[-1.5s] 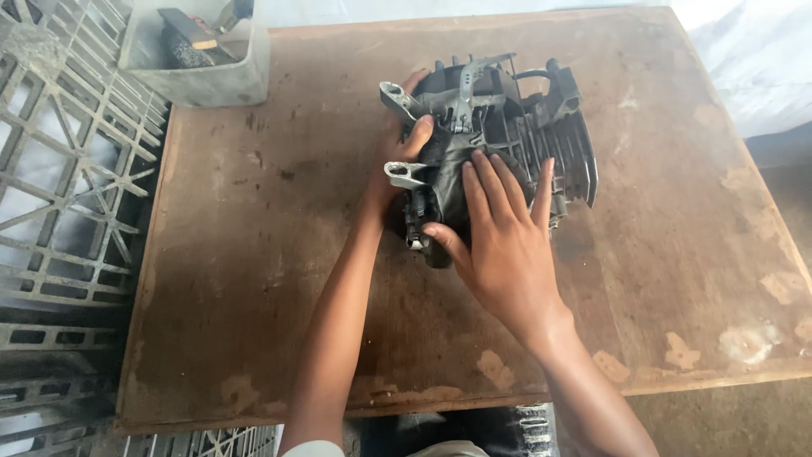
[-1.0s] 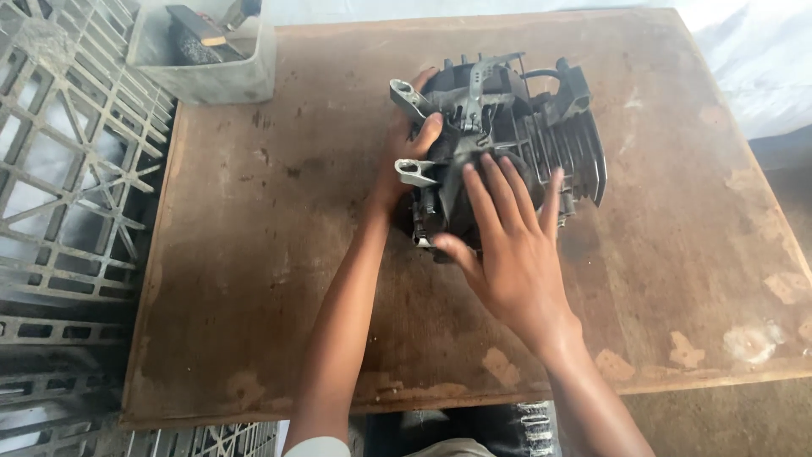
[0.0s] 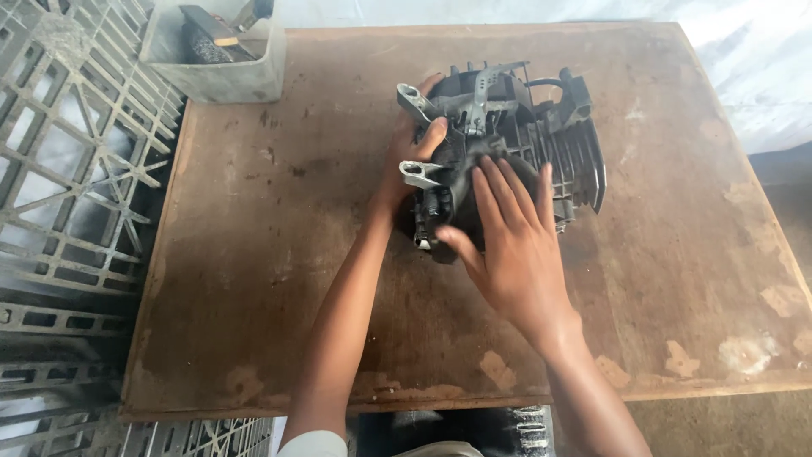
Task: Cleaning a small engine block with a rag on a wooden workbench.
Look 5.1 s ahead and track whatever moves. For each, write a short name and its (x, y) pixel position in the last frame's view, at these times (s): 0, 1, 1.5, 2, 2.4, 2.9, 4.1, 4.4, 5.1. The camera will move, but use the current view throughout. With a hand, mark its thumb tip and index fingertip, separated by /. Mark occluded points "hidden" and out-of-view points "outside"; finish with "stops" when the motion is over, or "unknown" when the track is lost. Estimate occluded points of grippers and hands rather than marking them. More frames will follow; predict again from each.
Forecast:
dark grey rag: (475, 196) (480, 190) (492, 192) (492, 188) (492, 187) (482, 188) stops
right hand: (435, 236)/(480, 171) (434, 232)/(480, 167) (444, 255)/(491, 186) (444, 237)/(489, 174) (444, 239)/(492, 177) (445, 213)/(488, 158) (443, 232)/(491, 171) (445, 252)/(493, 181) (431, 252)/(485, 180)

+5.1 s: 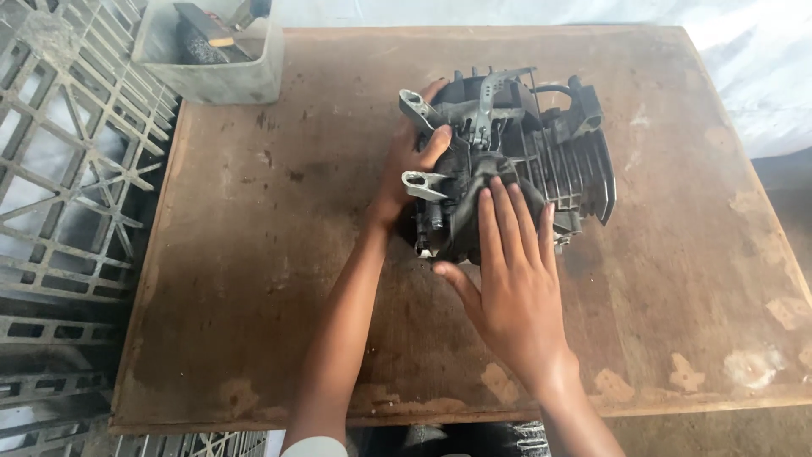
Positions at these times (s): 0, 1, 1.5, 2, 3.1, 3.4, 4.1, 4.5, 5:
right hand: (431, 268)/(488, 195) (450, 236)/(482, 180) (446, 243)/(489, 181) (458, 257)/(495, 190) (446, 253)/(493, 182) (446, 243)/(493, 177) (451, 246)/(499, 174) (440, 258)/(493, 180) (447, 277)/(494, 196)

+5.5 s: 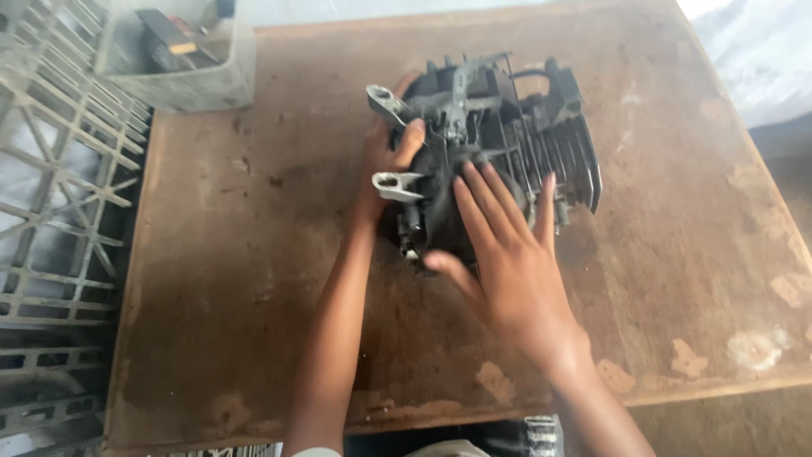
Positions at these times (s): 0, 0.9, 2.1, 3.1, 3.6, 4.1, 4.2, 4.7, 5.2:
dark grey rag: (459, 201) (468, 200) (473, 194) (478, 194) (469, 185) (467, 198) (463, 195) (469, 194) (471, 194)
right hand: (422, 264)/(462, 182) (415, 282)/(468, 197) (422, 286)/(472, 210) (438, 277)/(486, 201) (432, 248)/(474, 179) (427, 276)/(473, 200) (429, 262)/(472, 187) (436, 283)/(466, 204) (424, 271)/(469, 190)

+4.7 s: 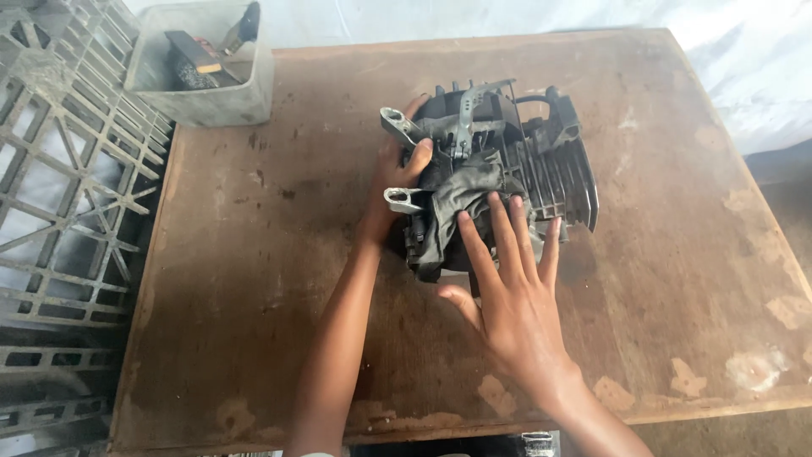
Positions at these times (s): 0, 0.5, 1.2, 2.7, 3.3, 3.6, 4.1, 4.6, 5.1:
dark grey rag: (469, 207) (471, 207) (478, 211) (492, 213) (495, 229) (505, 228) (489, 218) (492, 215) (500, 215)
right hand: (437, 290)/(467, 216) (425, 278)/(469, 203) (430, 263)/(473, 200) (482, 231)/(468, 208) (501, 230)/(476, 211) (517, 245)/(493, 213) (493, 236)/(477, 220) (507, 246)/(490, 238) (522, 260)/(496, 233)

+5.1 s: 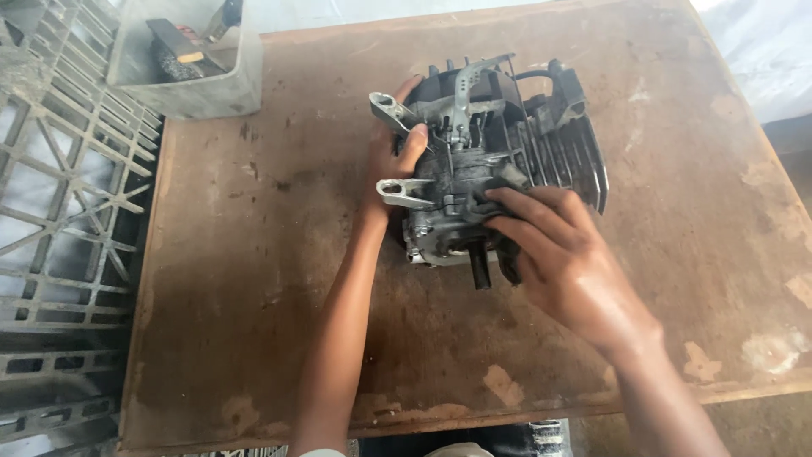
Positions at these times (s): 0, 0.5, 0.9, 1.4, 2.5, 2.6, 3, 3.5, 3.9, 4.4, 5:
dark grey rag: (499, 202) (478, 200) (491, 201) (498, 209) (482, 215) (472, 213) (476, 214) (485, 213) (479, 210) (464, 209) (479, 210)
right hand: (525, 250)/(494, 223) (491, 239)/(470, 219) (512, 240)/(490, 232) (503, 235)/(499, 200) (489, 225)/(470, 201) (478, 234)/(459, 208) (486, 231)/(463, 206) (497, 230)/(478, 208) (500, 226)/(477, 207) (480, 236)/(456, 204) (488, 231)/(478, 213)

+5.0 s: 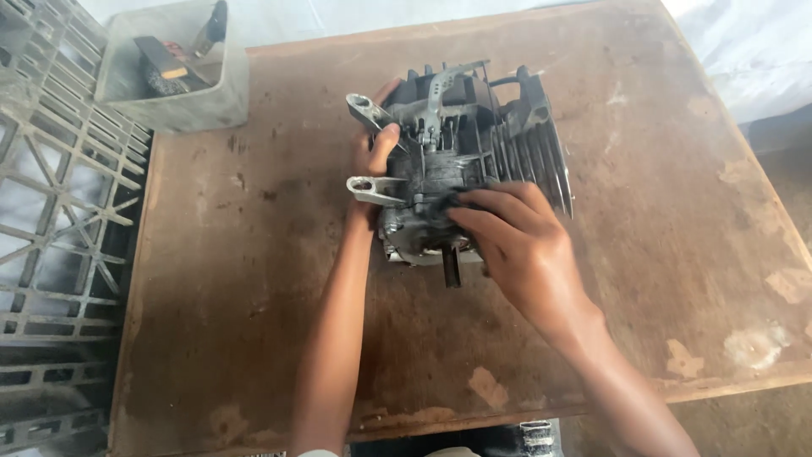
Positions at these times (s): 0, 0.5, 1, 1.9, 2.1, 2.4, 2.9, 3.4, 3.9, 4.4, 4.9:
dark grey rag: (458, 208) (437, 208) (445, 219) (451, 211) (427, 215) (423, 209) (439, 213) (454, 212) (426, 212) (436, 217) (453, 210)
right hand: (468, 229)/(456, 211) (448, 231)/(429, 214) (470, 242)/(444, 222) (462, 231)/(449, 214) (447, 234)/(426, 217) (437, 232)/(418, 212) (450, 238)/(432, 214) (464, 228)/(452, 210) (434, 227)/(423, 212) (447, 237)/(433, 221) (465, 230)/(454, 214)

